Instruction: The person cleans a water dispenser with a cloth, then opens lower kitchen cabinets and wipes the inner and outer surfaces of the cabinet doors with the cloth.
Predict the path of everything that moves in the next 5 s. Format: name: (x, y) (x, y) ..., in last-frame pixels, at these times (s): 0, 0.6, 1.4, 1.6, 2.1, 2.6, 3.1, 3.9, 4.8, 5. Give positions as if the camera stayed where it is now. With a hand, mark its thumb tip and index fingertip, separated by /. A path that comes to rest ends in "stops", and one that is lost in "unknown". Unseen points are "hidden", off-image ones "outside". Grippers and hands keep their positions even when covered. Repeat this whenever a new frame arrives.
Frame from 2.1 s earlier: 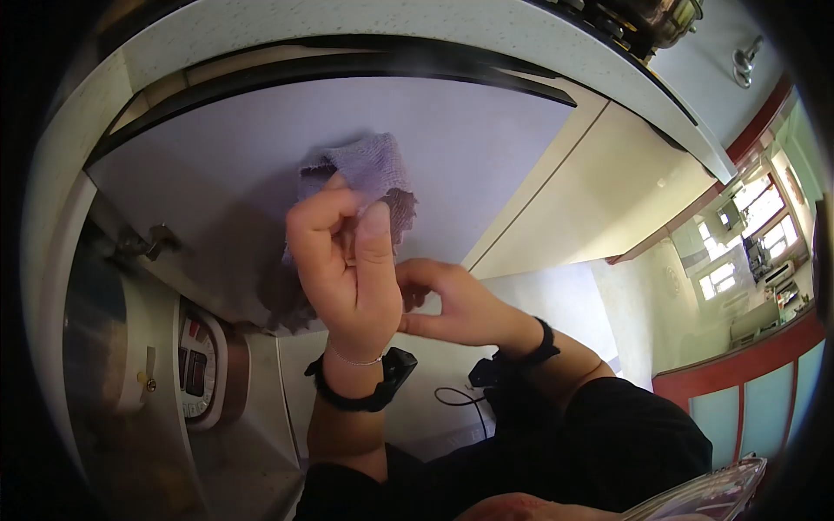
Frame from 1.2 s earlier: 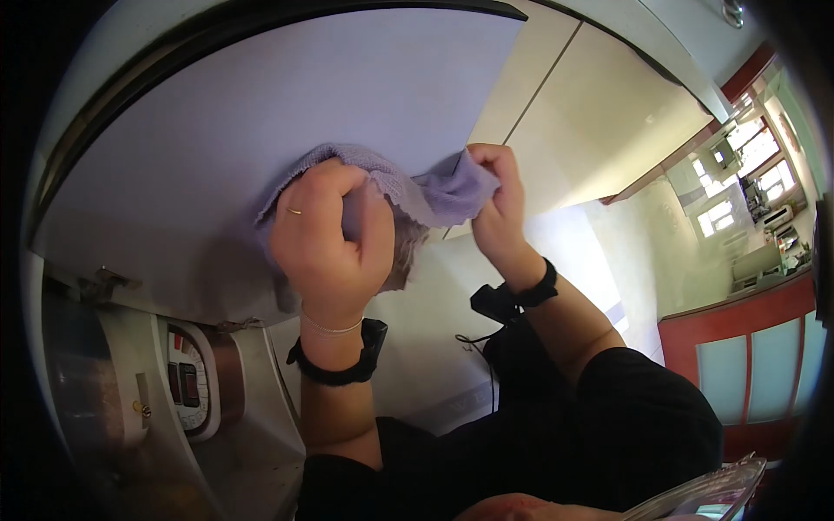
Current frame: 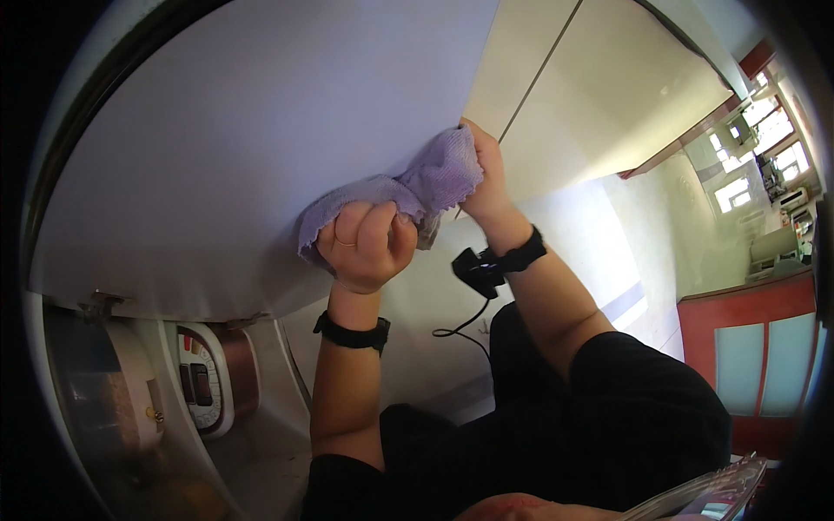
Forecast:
purple cleaning cloth: (400, 193) (401, 195) (382, 199) (382, 202) (388, 197) (381, 199) (389, 185) (390, 175) (365, 197) (361, 182)
left hand: (396, 211)/(390, 206) (396, 212)/(390, 206) (391, 218)/(385, 212) (388, 218)/(383, 212) (388, 219)/(383, 212) (385, 218)/(382, 211) (389, 213)/(384, 206) (386, 212)/(381, 205) (372, 215)/(368, 209) (372, 213)/(367, 207)
right hand: (435, 156)/(426, 128) (429, 144)/(432, 151) (425, 157)/(417, 142) (431, 167)/(416, 145) (424, 151)/(419, 143) (420, 163)/(408, 131) (424, 142)/(421, 137) (429, 116)/(421, 95) (389, 169)/(422, 117) (381, 142)/(428, 81)

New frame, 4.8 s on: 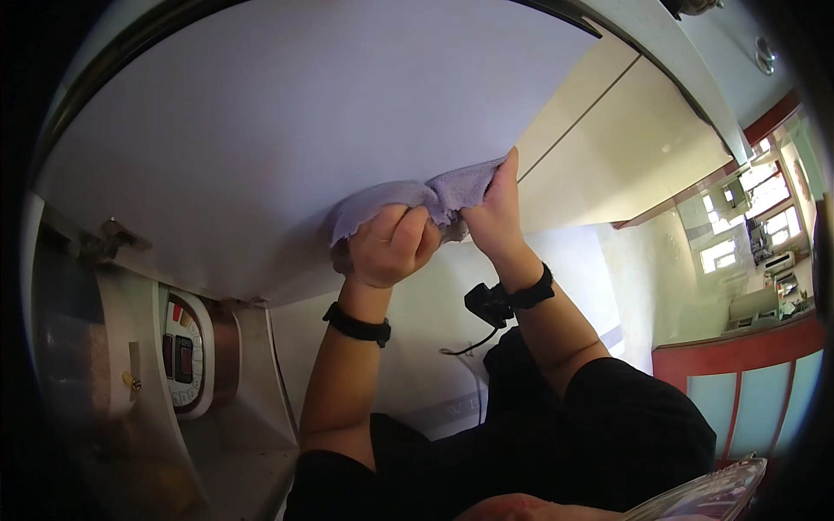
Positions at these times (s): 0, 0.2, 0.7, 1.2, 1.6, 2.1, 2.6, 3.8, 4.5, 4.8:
purple cleaning cloth: (420, 198) (423, 183) (397, 189) (390, 194) (385, 191) (374, 183) (391, 197) (375, 178) (406, 154) (246, 163)
left hand: (421, 216)/(424, 209) (423, 214)/(424, 207) (399, 214)/(396, 208) (393, 211)/(390, 206) (398, 209)/(392, 202) (401, 209)/(394, 201) (396, 213)/(388, 205) (399, 203)/(389, 196) (405, 199)/(405, 157) (317, 178)/(266, 161)
right hand: (447, 178)/(482, 140) (450, 152)/(500, 111) (451, 147)/(548, 97) (454, 157)/(560, 107) (447, 145)/(564, 94) (419, 126)/(546, 52) (456, 135)/(563, 71) (411, 76)/outside (571, 101)/(579, 89) (268, 150)/(236, 106)

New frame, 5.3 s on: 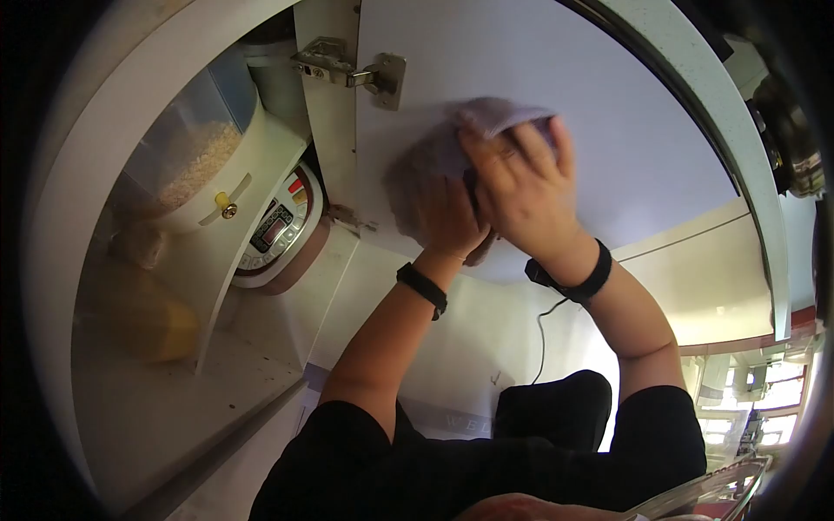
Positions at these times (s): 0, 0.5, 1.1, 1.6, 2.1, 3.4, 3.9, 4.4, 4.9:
purple cleaning cloth: (459, 154) (441, 157) (485, 89) (504, 100) (491, 149) (223, 270) (310, 283) (342, 250) (274, 313)
left hand: (492, 189)/(465, 159) (494, 179)/(471, 153) (519, 141)/(498, 74) (525, 148)/(510, 96) (479, 151)/(471, 141) (283, 332)/(276, 329) (357, 354)/(353, 357) (343, 302)/(341, 308) (322, 360)/(322, 364)
right hand: (482, 176)/(468, 145) (473, 190)/(464, 169) (656, 466)/(674, 450) (602, 418)/(629, 441) (493, 226)/(496, 204) (227, 306)/(235, 298) (318, 295)/(308, 274) (337, 265)/(339, 259) (277, 335)/(278, 333)

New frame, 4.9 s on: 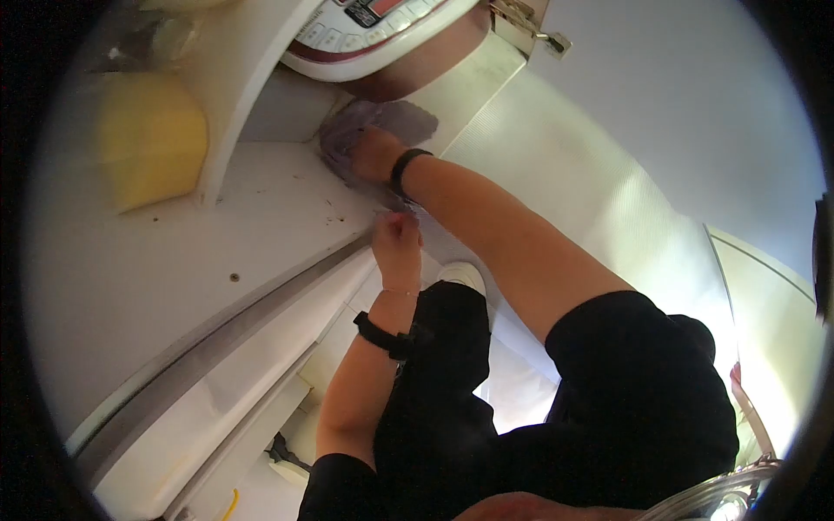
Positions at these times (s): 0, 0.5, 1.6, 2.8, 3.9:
purple cleaning cloth: (367, 137) (431, 202) (384, 218) (296, 214) (174, 325)
left hand: (414, 215)/(412, 220) (482, 290)/(475, 288) (416, 323)/(405, 324) (364, 302)/(357, 308) (307, 357)/(292, 350)
right hand: (367, 164)/(370, 162) (442, 224)/(434, 216) (349, 240)/(350, 227) (317, 239)/(311, 232) (141, 389)/(99, 370)

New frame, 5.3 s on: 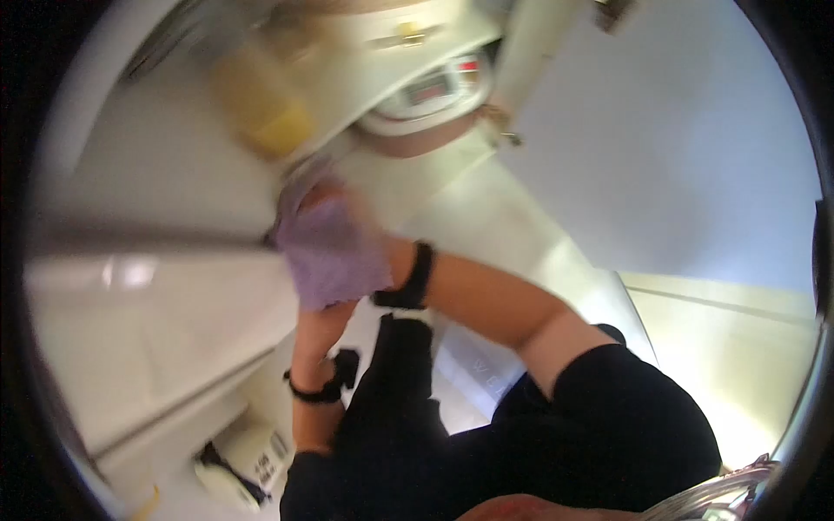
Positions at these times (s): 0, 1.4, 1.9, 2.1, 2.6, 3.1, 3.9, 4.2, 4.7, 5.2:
purple cleaning cloth: (326, 241) (690, 242) (648, 250) (652, 244) (643, 242) (650, 236) (710, 267) (779, 271) (762, 266) (795, 260)
left hand: (351, 291)/(348, 270) (661, 249)/(661, 251) (639, 257)/(644, 257) (643, 248)/(646, 252) (638, 243)/(637, 248) (606, 226)/(615, 234) (681, 260)/(683, 270) (744, 291)/(752, 279) (730, 310)/(742, 282) (762, 319)/(774, 285)
right hand: (290, 240)/(290, 219) (687, 253)/(700, 243) (648, 256)/(654, 248) (657, 252)/(664, 245) (644, 249)/(649, 246) (641, 246)/(646, 246) (708, 266)/(722, 274) (777, 268)/(787, 280) (764, 257)/(775, 274) (795, 254)/(805, 275)

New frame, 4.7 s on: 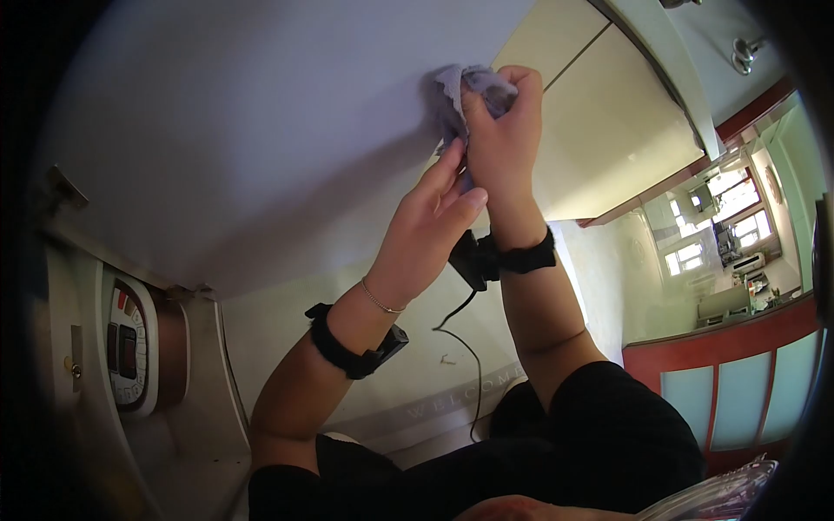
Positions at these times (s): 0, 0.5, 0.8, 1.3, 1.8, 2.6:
purple cleaning cloth: (467, 99) (494, 39) outside outside outside outside
left hand: (476, 194)/(464, 142) (521, 158)/(500, 96) (537, 83)/(516, 36) (509, 88)/(502, 30) (459, 92)/(453, 28) (318, 41)/outside
right hand: (457, 89)/(494, 81) (486, 33)/(529, 29) outside outside outside unknown

